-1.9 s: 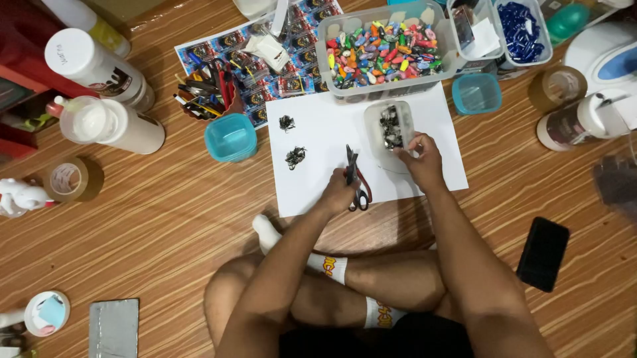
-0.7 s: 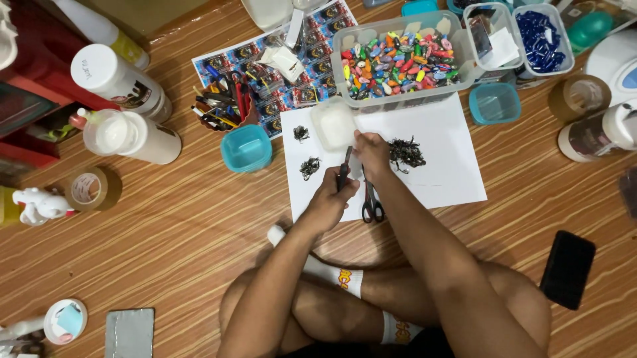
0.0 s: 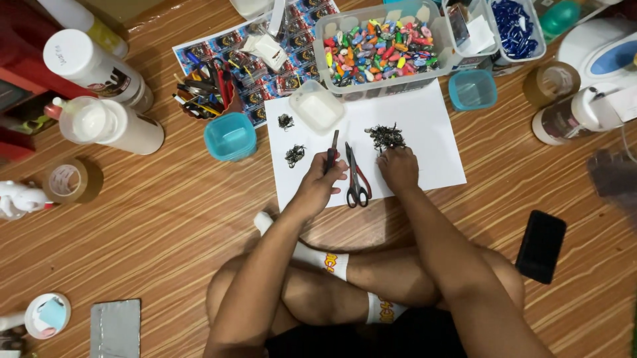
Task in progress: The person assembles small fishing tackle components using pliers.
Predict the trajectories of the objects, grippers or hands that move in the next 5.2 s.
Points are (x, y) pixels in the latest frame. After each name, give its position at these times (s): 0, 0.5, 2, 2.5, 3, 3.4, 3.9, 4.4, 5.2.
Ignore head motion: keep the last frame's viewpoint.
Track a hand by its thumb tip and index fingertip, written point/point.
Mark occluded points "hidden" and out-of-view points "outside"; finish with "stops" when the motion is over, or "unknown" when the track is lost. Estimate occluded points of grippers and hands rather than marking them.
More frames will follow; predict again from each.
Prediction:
black-handled scissors: (354, 179) (354, 179) (354, 179) (356, 176) (385, 172) (427, 158) (415, 152) stops
red-handled long-nose pliers: (360, 174) (360, 174) (360, 174) (360, 174) (360, 174) (360, 174) (365, 175) (375, 173) (352, 172)
red-handled flat-nose pliers: (331, 153) (342, 167) (344, 174) (325, 168) (325, 163) (325, 155) (325, 148) stops
small metal hook with swivel: hidden hidden hidden hidden (349, 161) (348, 158) (349, 152) (349, 147) (349, 146)
left hand: (342, 162)/(338, 157) (342, 181)/(347, 173) (354, 178)/(339, 188) (334, 171)/(319, 182) (335, 164)/(320, 176) (333, 154)/(319, 165) (333, 146)/(317, 160) stops
right hand: (379, 159)/(385, 158) (400, 155)/(400, 156) (386, 169)/(381, 174) (350, 201)/(373, 184) (390, 179)/(387, 180) (416, 172)/(439, 161) (368, 195)/(368, 193) (366, 197)/(363, 191) (356, 189)/(357, 152)

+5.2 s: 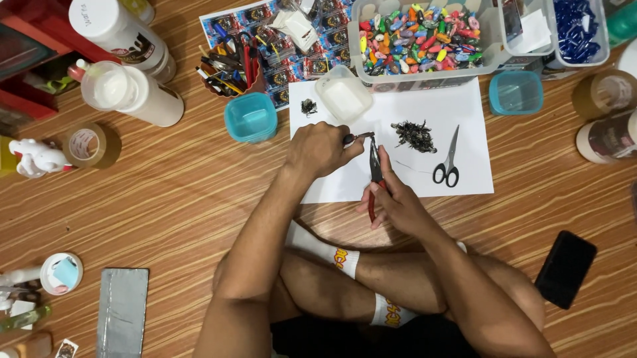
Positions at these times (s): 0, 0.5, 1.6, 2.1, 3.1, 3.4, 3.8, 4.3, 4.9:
red-handled long-nose pliers: (376, 174) (377, 173) (376, 191) (406, 156) (400, 159) (408, 160) (402, 156) (435, 139) (420, 127)
red-handled flat-nose pliers: (350, 138) (351, 138) (350, 136) (348, 138) (349, 140) (348, 139) (351, 141) (356, 145) (353, 161)
small metal hook with swivel: (372, 140) (374, 140) (374, 141) (372, 144) (372, 145) (372, 145) (376, 147) (408, 129) (443, 109)
left hand: (358, 137)/(339, 149) (359, 137)/(340, 149) (363, 138)/(339, 145) (364, 141)/(337, 147) (364, 141)/(339, 146) (363, 140)/(338, 146) (366, 141)/(340, 150) (365, 151)/(348, 148) (361, 168)/(347, 163)
right hand: (375, 186)/(380, 147) (378, 181)/(383, 145) (367, 208)/(371, 165) (410, 161)/(401, 147) (404, 162)/(396, 150) (400, 170)/(398, 160) (383, 161)/(385, 157) (413, 151)/(413, 152) (410, 136)/(416, 129)

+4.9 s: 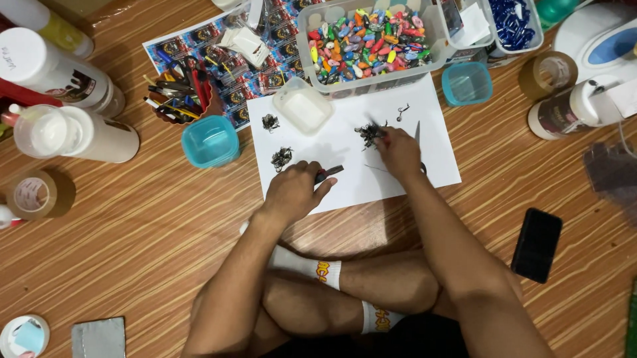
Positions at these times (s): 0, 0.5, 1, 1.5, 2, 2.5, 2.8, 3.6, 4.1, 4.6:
red-handled long-nose pliers: (382, 135) (371, 141) (392, 145) (386, 148) (390, 147) (394, 144) (394, 139) (411, 128) (409, 132) (390, 154)
red-handled flat-nose pliers: (322, 175) (325, 176) (327, 169) (326, 171) (326, 169) (327, 169) (327, 167) (346, 145) (336, 140) (336, 137)
bunch of dark metal hooks and swivels: (371, 135) (371, 135) (376, 144) (377, 146) (373, 154) stops
small metal hook with swivel: hidden hidden hidden hidden hidden hidden hidden (374, 147) (372, 147) (363, 155)
left hand: (331, 182)/(317, 178) (331, 184)/(318, 181) (332, 177)/(323, 173) (334, 176)/(325, 174) (333, 175)/(325, 173) (334, 175)/(325, 173) (334, 174)/(328, 170) (365, 154)/(362, 143) (360, 149)/(353, 138) (358, 148)/(352, 142)
right hand: (377, 141)/(382, 134) (379, 145)/(378, 142) (384, 156)/(389, 154) (378, 162)/(383, 160) (378, 154)/(383, 154) (384, 158)/(391, 157) (383, 157)/(383, 152) (385, 145)/(390, 134) (383, 151)/(387, 136) (369, 155)/(375, 145)

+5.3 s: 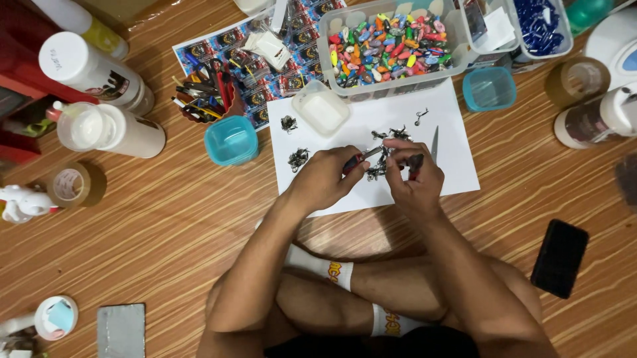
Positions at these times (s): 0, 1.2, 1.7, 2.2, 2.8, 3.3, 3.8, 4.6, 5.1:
red-handled long-nose pliers: (414, 162) (402, 164) (401, 164) (388, 174) (362, 181) (362, 177) (363, 177) (382, 168) (405, 150)
red-handled flat-nose pliers: (357, 160) (346, 154) (344, 154) (335, 150) (331, 148) (332, 147) (330, 145) (331, 147) (340, 147)
small metal hook with swivel: (384, 150) (373, 151) (371, 151) (360, 152) (353, 147) (354, 145) (353, 144) (355, 152) (371, 149)
left hand: (364, 167)/(360, 168) (350, 163)/(347, 163) (348, 161)/(344, 164) (337, 155)/(327, 160) (331, 153)/(322, 157) (341, 149)/(325, 153) (342, 148)/(324, 150) (343, 151)/(324, 152) (352, 155)/(341, 148)
right hand: (389, 155)/(393, 160) (378, 157)/(380, 162) (377, 156)/(379, 161) (381, 184)/(379, 155) (360, 191)/(363, 151) (366, 179)/(365, 149) (366, 179)/(362, 148) (371, 172)/(369, 154) (386, 149)/(382, 151)

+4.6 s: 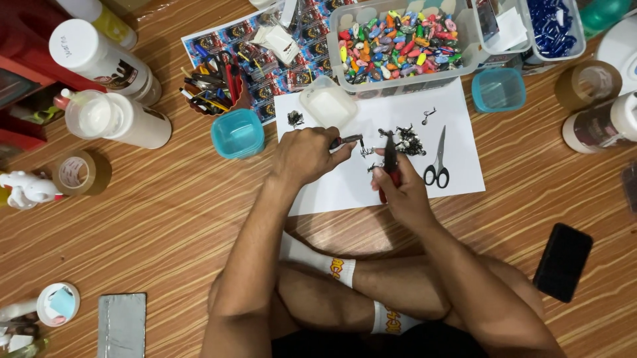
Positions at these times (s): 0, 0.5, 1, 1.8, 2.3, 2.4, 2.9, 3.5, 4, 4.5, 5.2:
red-handled long-nose pliers: (390, 165) (414, 148) (424, 138) (425, 146) (432, 143) (444, 137) (415, 132) (387, 141) (369, 143) (404, 170) (420, 149)
red-handled flat-nose pliers: (339, 142) (348, 143) (367, 140) (365, 150) (358, 157) (361, 158) (355, 160) (346, 157) (345, 154) (355, 137) (347, 134)
small metal hook with swivel: (363, 148) (379, 145) (393, 152) (395, 145) (410, 129) (413, 126) (428, 109) stops
left hand: (351, 147)/(331, 147) (360, 151)/(349, 144) (383, 148)/(385, 150) (383, 161)/(387, 139) (363, 171)/(360, 157) (366, 173)/(364, 159) (360, 172)/(358, 159) (351, 165)/(348, 160) (351, 161)/(348, 162) (374, 148)/(368, 139) (369, 147)/(364, 137)
right hand: (378, 169)/(377, 150) (395, 146)/(390, 148) (409, 142)/(405, 147) (408, 152)/(403, 148) (415, 150)/(414, 151) (430, 140)/(429, 140) (414, 139)/(417, 131) (389, 151)/(388, 148) (371, 153)/(373, 149) (381, 156)/(391, 146) (395, 156)/(400, 149)

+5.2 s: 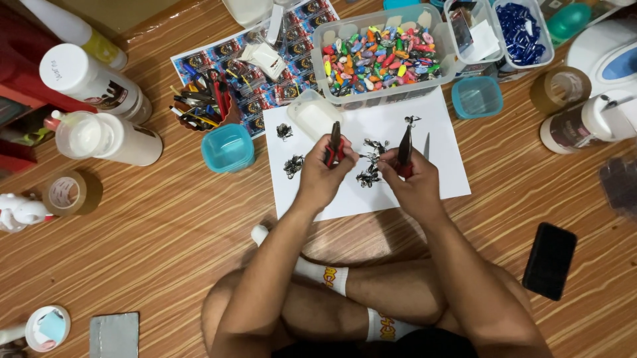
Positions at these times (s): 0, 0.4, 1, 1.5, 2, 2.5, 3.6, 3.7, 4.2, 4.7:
red-handled long-nose pliers: (404, 157) (390, 167) (401, 174) (397, 178) (391, 168) (373, 194) (362, 184) (362, 184) (361, 186) (365, 194)
red-handled flat-nose pliers: (334, 145) (339, 147) (350, 163) (348, 167) (341, 162) (333, 158) (332, 155) (330, 155) stops
small metal hook with swivel: (367, 156) (363, 168) (376, 157) (372, 163) (365, 161) (354, 160) (354, 153) (353, 152) (353, 152) (351, 159)
left hand: (355, 157)/(350, 147) (356, 165)/(354, 150) (358, 170)/(353, 173) (354, 175)/(345, 179) (348, 168)/(334, 173) (339, 162)/(325, 167) (344, 158)/(326, 162) (343, 153)/(326, 161) (344, 156)/(327, 158) (345, 156)/(324, 162)
right hand: (381, 165)/(385, 157) (370, 172)/(372, 168) (383, 166)/(384, 172) (380, 168)/(382, 174) (370, 170)/(375, 169) (372, 208)/(374, 164) (366, 190)/(364, 160) (366, 189)/(364, 160) (364, 192)/(362, 161) (367, 204)/(365, 166)

